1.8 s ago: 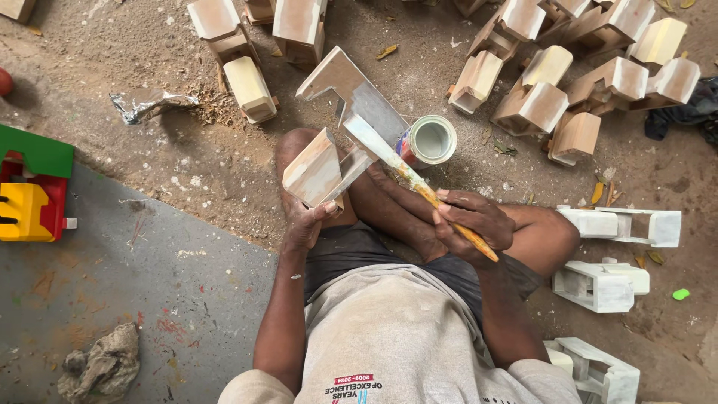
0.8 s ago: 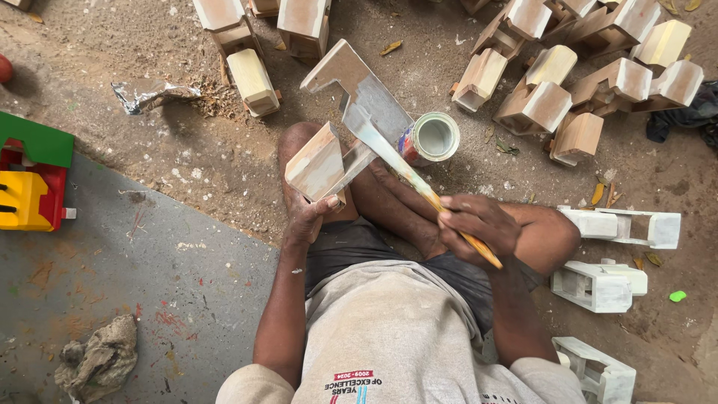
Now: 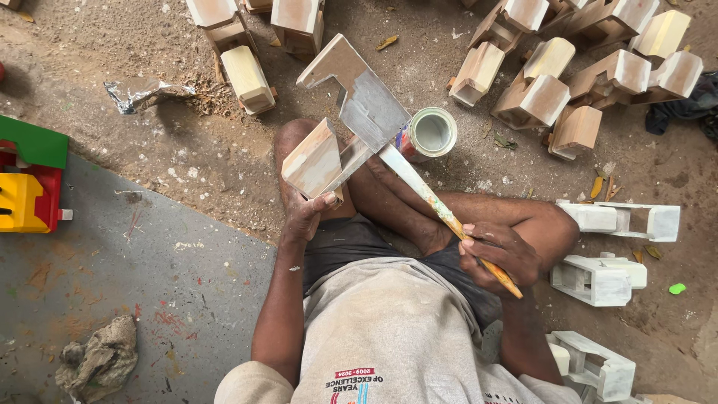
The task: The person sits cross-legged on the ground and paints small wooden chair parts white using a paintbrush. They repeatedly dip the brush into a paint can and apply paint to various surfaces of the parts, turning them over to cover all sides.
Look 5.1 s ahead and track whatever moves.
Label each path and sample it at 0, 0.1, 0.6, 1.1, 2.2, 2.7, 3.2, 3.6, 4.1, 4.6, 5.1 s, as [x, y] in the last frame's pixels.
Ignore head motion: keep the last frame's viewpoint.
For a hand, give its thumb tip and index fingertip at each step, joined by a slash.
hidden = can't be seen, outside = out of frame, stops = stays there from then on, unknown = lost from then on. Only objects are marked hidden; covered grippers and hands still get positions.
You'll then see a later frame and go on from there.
partly white-painted wooden toy body: [350, 121] [348, 121] [347, 123] [346, 124] [343, 122] [343, 124] [340, 124] [333, 127] [343, 127] [347, 122] [352, 117]
paintbrush with orange handle: [447, 217] [431, 201] [438, 193] [447, 217] [433, 176] [452, 193] [452, 195] [495, 164] [467, 136] [504, 141] [534, 155]
left hand: [329, 199]/[312, 160] [329, 197]/[312, 161] [326, 198]/[313, 160] [325, 200]/[308, 161] [325, 196]/[312, 160] [325, 199]/[309, 159] [321, 201]/[307, 161] [311, 206]/[288, 165] [325, 204]/[301, 167] [328, 201]/[311, 161] [334, 193]/[310, 156]
right hand: [462, 243]/[468, 239] [455, 241]/[461, 236] [453, 226]/[462, 223] [461, 247]/[468, 244] [447, 209]/[455, 204] [460, 220]/[469, 218] [463, 221]/[471, 221] [510, 174]/[516, 171] [459, 125]/[466, 126] [513, 130]/[515, 137] [561, 162]/[561, 163]

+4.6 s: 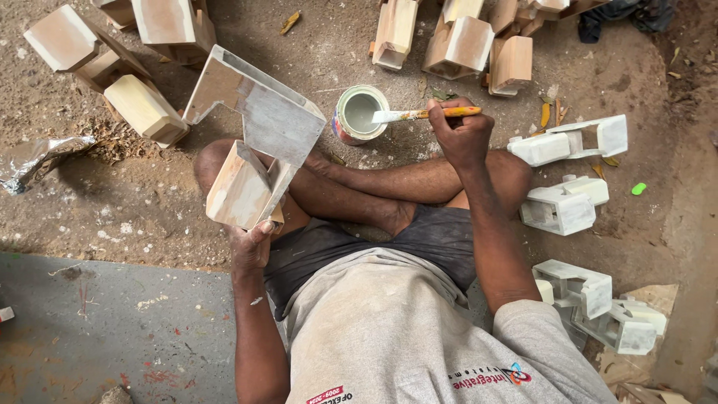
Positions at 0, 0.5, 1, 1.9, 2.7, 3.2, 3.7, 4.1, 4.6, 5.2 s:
partly white-painted wooden toy body: [263, 137] [267, 130] [276, 123] [275, 117] stops
paintbrush with orange handle: [426, 113] [459, 120] [359, 125] [353, 135] [323, 129] [318, 127] [364, 135] [337, 96] [352, 93] [295, 197]
left hand: [266, 227]/[241, 186] [271, 216]/[239, 180] [278, 206]/[253, 167] [278, 203]/[256, 164] [276, 203]/[252, 164] [281, 203]/[259, 167] [282, 203]/[261, 164] [283, 203]/[262, 162] [284, 205]/[268, 162] [284, 202]/[264, 167]
right hand: [431, 101]/[436, 106] [485, 122]/[486, 121] [393, 153]/[401, 145] [375, 160]/[383, 157] [352, 158]/[359, 152] [351, 160]/[357, 154] [404, 142]/[405, 133] [382, 88]/[381, 93] [388, 101]/[390, 100] [316, 223]/[316, 215]

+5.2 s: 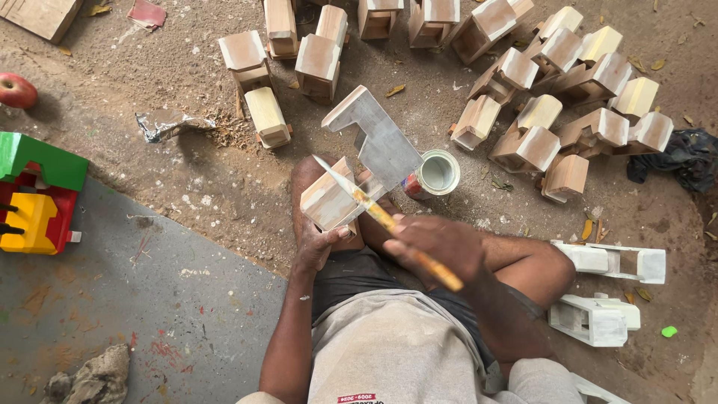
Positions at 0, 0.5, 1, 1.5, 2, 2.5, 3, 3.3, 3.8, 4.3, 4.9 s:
paintbrush with orange handle: [384, 219] [449, 155] [396, 193] [452, 150] [437, 198] [456, 212] [460, 233] [434, 180] [507, 223] [466, 179] [494, 187]
left hand: [344, 231]/[332, 198] [346, 232]/[332, 192] [345, 232]/[329, 197] [344, 231]/[332, 197] [344, 232]/[334, 199] [344, 232]/[334, 197] [342, 230]/[323, 191] [342, 230]/[324, 185] [335, 233]/[313, 189] [338, 235]/[321, 193] [339, 233]/[318, 191]
right hand: [393, 247]/[397, 239] [479, 159]/[476, 161] [393, 217]/[402, 207] [478, 155]/[475, 155] [444, 220]/[448, 213] [463, 235]/[467, 227] [463, 253]/[467, 248] [447, 214]/[452, 205] [517, 236]/[527, 228] [459, 165]/[468, 170] [504, 174]/[507, 186]

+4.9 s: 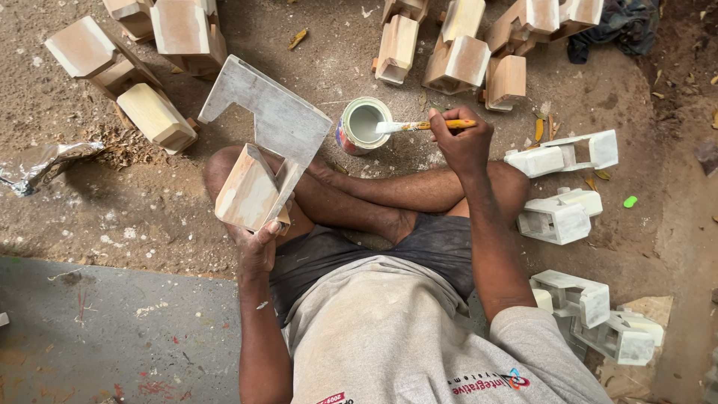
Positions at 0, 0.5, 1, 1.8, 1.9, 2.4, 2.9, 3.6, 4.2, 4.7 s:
partly white-painted wooden toy body: [269, 141] [271, 139] [275, 135] [277, 133] [277, 132] [282, 133] [281, 130] [277, 131] [264, 135] [329, 147]
paintbrush with orange handle: [425, 125] [452, 134] [339, 129] [372, 164] [368, 158] [409, 197] [398, 203] [375, 189] [447, 158] [397, 112]
left hand: [277, 226]/[246, 185] [277, 219]/[245, 184] [280, 214]/[253, 173] [283, 214]/[262, 177] [284, 214]/[262, 177] [285, 214]/[263, 178] [285, 213]/[264, 176] [282, 213]/[263, 179] [271, 221]/[253, 179] [296, 244]/[312, 191]
right hand: [431, 107]/[438, 118] [476, 135]/[478, 136] [369, 150]/[372, 139] [391, 179]/[394, 176] [391, 176]/[394, 170] [426, 213]/[431, 211] [417, 218]/[421, 216] [402, 214]/[406, 211] [468, 201]/[464, 184] [400, 198]/[402, 148]

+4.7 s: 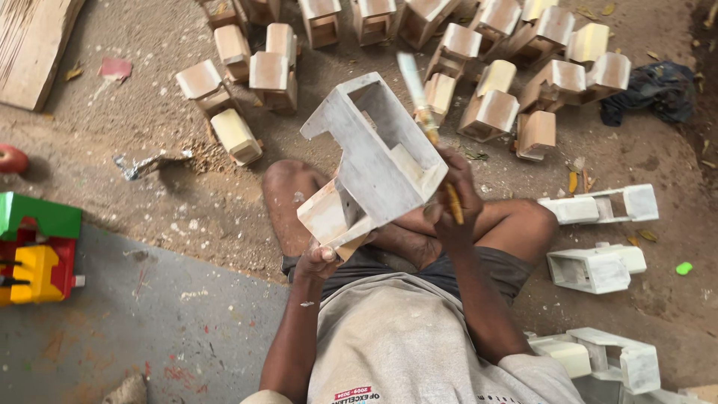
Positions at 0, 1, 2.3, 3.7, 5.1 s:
partly white-painted wooden toy body: [370, 166] [396, 151] [354, 196] [336, 233] [336, 200]
paintbrush with orange handle: [431, 135] [444, 208] [405, 163] [442, 157] [402, 239]
left hand: [330, 252]/[350, 211] [357, 219]/[390, 199] [318, 219]/[332, 200] [298, 251]/[311, 224] [303, 233]/[317, 204]
right hand: [428, 209]/[434, 168] [410, 202]/[418, 188] [400, 225]/[402, 210] [439, 150]/[444, 149] [427, 264]/[427, 256]

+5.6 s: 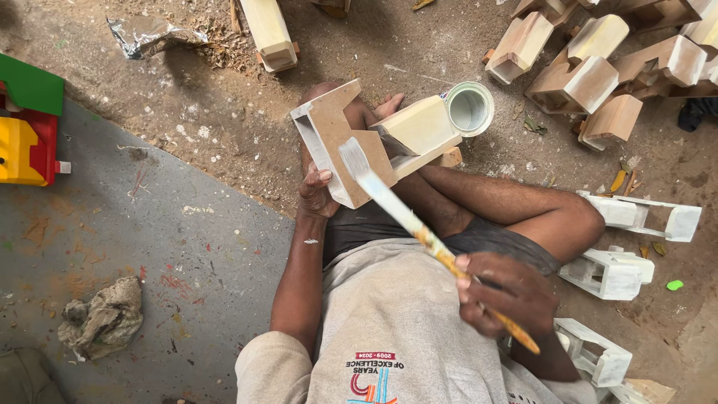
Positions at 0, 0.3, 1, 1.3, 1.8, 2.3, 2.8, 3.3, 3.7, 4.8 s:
partly white-painted wooden toy body: [370, 143] [369, 142] [369, 142] [364, 141] [362, 141] [361, 142] [363, 141] [364, 141] [357, 144] [348, 157]
paintbrush with orange handle: [435, 245] [417, 235] [452, 270] [424, 233] [446, 214] [445, 222] [431, 231] [430, 255] [512, 228] [494, 117]
left hand: [327, 173]/[346, 142] [329, 175]/[345, 142] [325, 176]/[334, 134] [323, 175]/[334, 136] [321, 177]/[330, 135] [319, 177]/[331, 140] [322, 175]/[337, 141] [324, 175]/[330, 136] [315, 173]/[326, 142] [310, 185]/[322, 151]
right hand: [455, 288]/[458, 279] [436, 273]/[436, 267] [463, 303]/[467, 293] [441, 270]/[442, 261] [482, 241]/[477, 231] [476, 248]/[472, 238] [459, 264]/[463, 254] [452, 272]/[457, 273] [537, 249]/[546, 248] [482, 109]/[484, 107]

